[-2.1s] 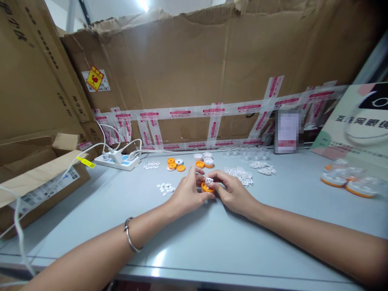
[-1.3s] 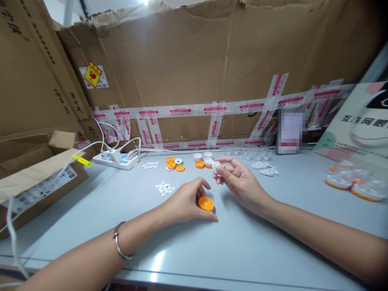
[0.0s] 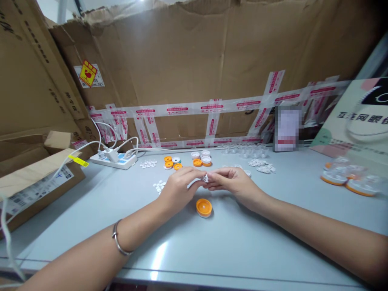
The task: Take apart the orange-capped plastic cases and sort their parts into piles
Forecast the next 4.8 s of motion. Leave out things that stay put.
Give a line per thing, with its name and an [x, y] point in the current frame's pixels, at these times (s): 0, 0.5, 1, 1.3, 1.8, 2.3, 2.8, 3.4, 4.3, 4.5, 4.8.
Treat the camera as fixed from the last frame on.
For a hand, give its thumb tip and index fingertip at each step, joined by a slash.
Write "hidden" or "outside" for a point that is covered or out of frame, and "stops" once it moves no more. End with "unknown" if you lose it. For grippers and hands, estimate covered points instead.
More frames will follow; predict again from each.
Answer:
white lens holder stem: [206, 178] [208, 181] [200, 171] [200, 171] [202, 173] [202, 173] [194, 167] [199, 172] [205, 175] [205, 176] [207, 179]
white slotted basket lid: hidden hidden [206, 175] [206, 174] [209, 175] [210, 174] [234, 163] hidden hidden hidden hidden
left hand: [203, 180]/[210, 179] [206, 183]/[213, 182] [202, 177]/[201, 171] [202, 177]/[202, 171] [204, 179]/[203, 172] [205, 179]/[203, 173] [198, 173]/[199, 167] [200, 175]/[202, 162] [206, 181]/[209, 174] [206, 181]/[210, 176] [206, 182]/[211, 180]
right hand: [207, 176]/[201, 178] [206, 181]/[203, 182] [208, 171]/[206, 170] [206, 183]/[204, 170] [207, 180]/[203, 172] [208, 181]/[204, 173] [233, 166]/[233, 164] [220, 167]/[217, 167] [209, 178]/[206, 176] [209, 179]/[205, 176] [209, 179]/[206, 181]

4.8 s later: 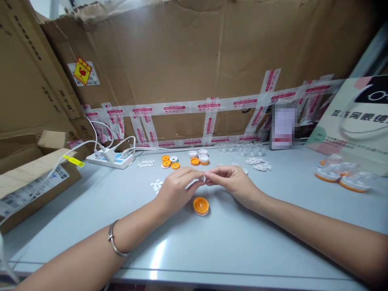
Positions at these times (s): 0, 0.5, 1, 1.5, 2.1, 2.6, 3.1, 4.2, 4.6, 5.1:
white lens holder stem: [204, 178] [206, 181] [205, 175] [203, 173] [200, 172] [200, 172] [201, 173] [193, 169] [199, 184] [256, 152]
white slotted basket lid: hidden hidden [207, 177] [207, 176] [205, 175] [206, 176] [207, 176] [232, 167] hidden hidden
left hand: [203, 181]/[208, 179] [205, 183]/[208, 183] [203, 181]/[204, 176] [201, 178]/[204, 166] [199, 177]/[200, 171] [201, 177]/[201, 172] [201, 177]/[202, 172] [195, 174]/[195, 168] [207, 189]/[207, 181] [204, 188]/[206, 179]
right hand: [205, 177]/[203, 179] [206, 180]/[205, 181] [207, 173]/[206, 176] [208, 173]/[206, 172] [204, 180]/[202, 172] [206, 180]/[202, 174] [206, 181]/[205, 177] [230, 172]/[233, 166] [203, 181]/[202, 178] [253, 152]/[254, 151]

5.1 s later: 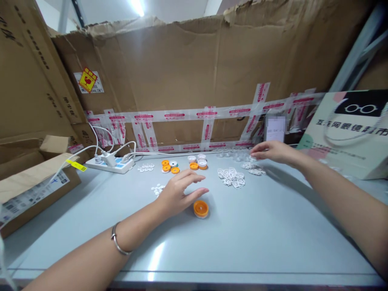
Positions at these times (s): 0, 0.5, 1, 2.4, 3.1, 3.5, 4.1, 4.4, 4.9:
orange cap: [201, 209] [201, 209] [198, 206] [193, 163] stops
round white gear housing: hidden hidden [199, 213] [197, 203] [197, 203] [198, 202] [199, 202] [198, 200] [201, 203]
left hand: [205, 190]/[206, 181] [205, 195]/[205, 192] [203, 222]/[198, 205] [197, 211]/[196, 202] [198, 212]/[197, 202] [199, 211]/[198, 201] [200, 210]/[200, 200] [198, 209]/[198, 195] [201, 206]/[199, 202]
right hand: [248, 157]/[250, 156] [248, 154]/[251, 157] [203, 210]/[203, 196] [192, 166]/[195, 164] [245, 165]/[240, 164] [245, 171]/[239, 168] [212, 201]/[208, 191] [199, 209]/[199, 193] [198, 212]/[200, 202]

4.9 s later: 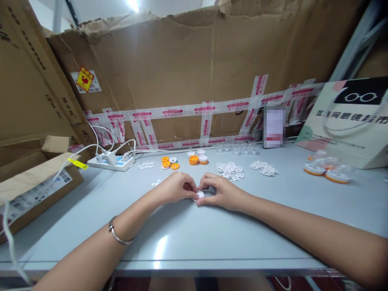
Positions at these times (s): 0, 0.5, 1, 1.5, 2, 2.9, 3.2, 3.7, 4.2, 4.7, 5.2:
left hand: [200, 199]/[198, 195] [195, 196]/[196, 197] [159, 182]/[161, 184] [193, 187]/[195, 188] [202, 194]/[202, 195] [181, 177]/[182, 180] [158, 180]/[156, 186] [168, 181]/[165, 185] [198, 191]/[195, 190] [200, 191]/[192, 194] [194, 184]/[196, 186]

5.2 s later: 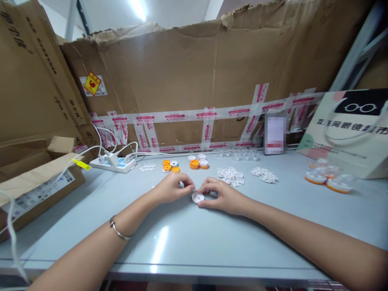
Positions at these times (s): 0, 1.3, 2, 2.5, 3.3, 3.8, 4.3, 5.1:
round white gear housing: [198, 197] [199, 197] [202, 184] [175, 167] stops
clear case with orange cap: [316, 175] [316, 175] [316, 175] [316, 175] [312, 175] [310, 175] [271, 191] [200, 191]
left hand: [193, 188]/[195, 191] [135, 182]/[135, 186] [195, 188]/[199, 192] [172, 169]/[175, 172] [199, 200]/[203, 200] [182, 178]/[184, 178] [132, 173]/[135, 174] [155, 161]/[156, 160]
right hand: [199, 206]/[196, 198] [200, 206]/[197, 197] [201, 192]/[203, 185] [203, 183]/[199, 177] [261, 152]/[261, 151] [306, 164]/[307, 158] [266, 181]/[273, 176] [195, 189]/[201, 183]

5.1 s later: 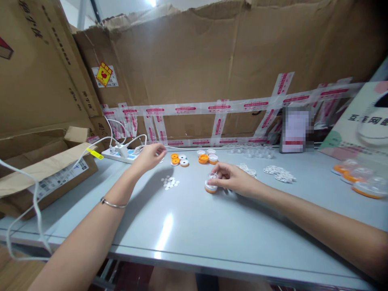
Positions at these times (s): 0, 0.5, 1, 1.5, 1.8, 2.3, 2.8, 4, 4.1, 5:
clear case with orange cap: [212, 184] [206, 177] stops
left hand: [165, 152]/[165, 152] [213, 190]/[201, 182] [212, 190]/[204, 183] [212, 195]/[205, 185] [213, 196]/[206, 184] [212, 196]/[206, 185] [213, 195]/[206, 184] [212, 197]/[207, 183] [213, 196]/[209, 183] [212, 196]/[204, 183]
right hand: [206, 182]/[212, 177] [199, 183]/[210, 175] [210, 183]/[202, 170] [206, 184]/[208, 180] [207, 186]/[209, 166] [206, 188]/[207, 168] [206, 188]/[205, 169] stops

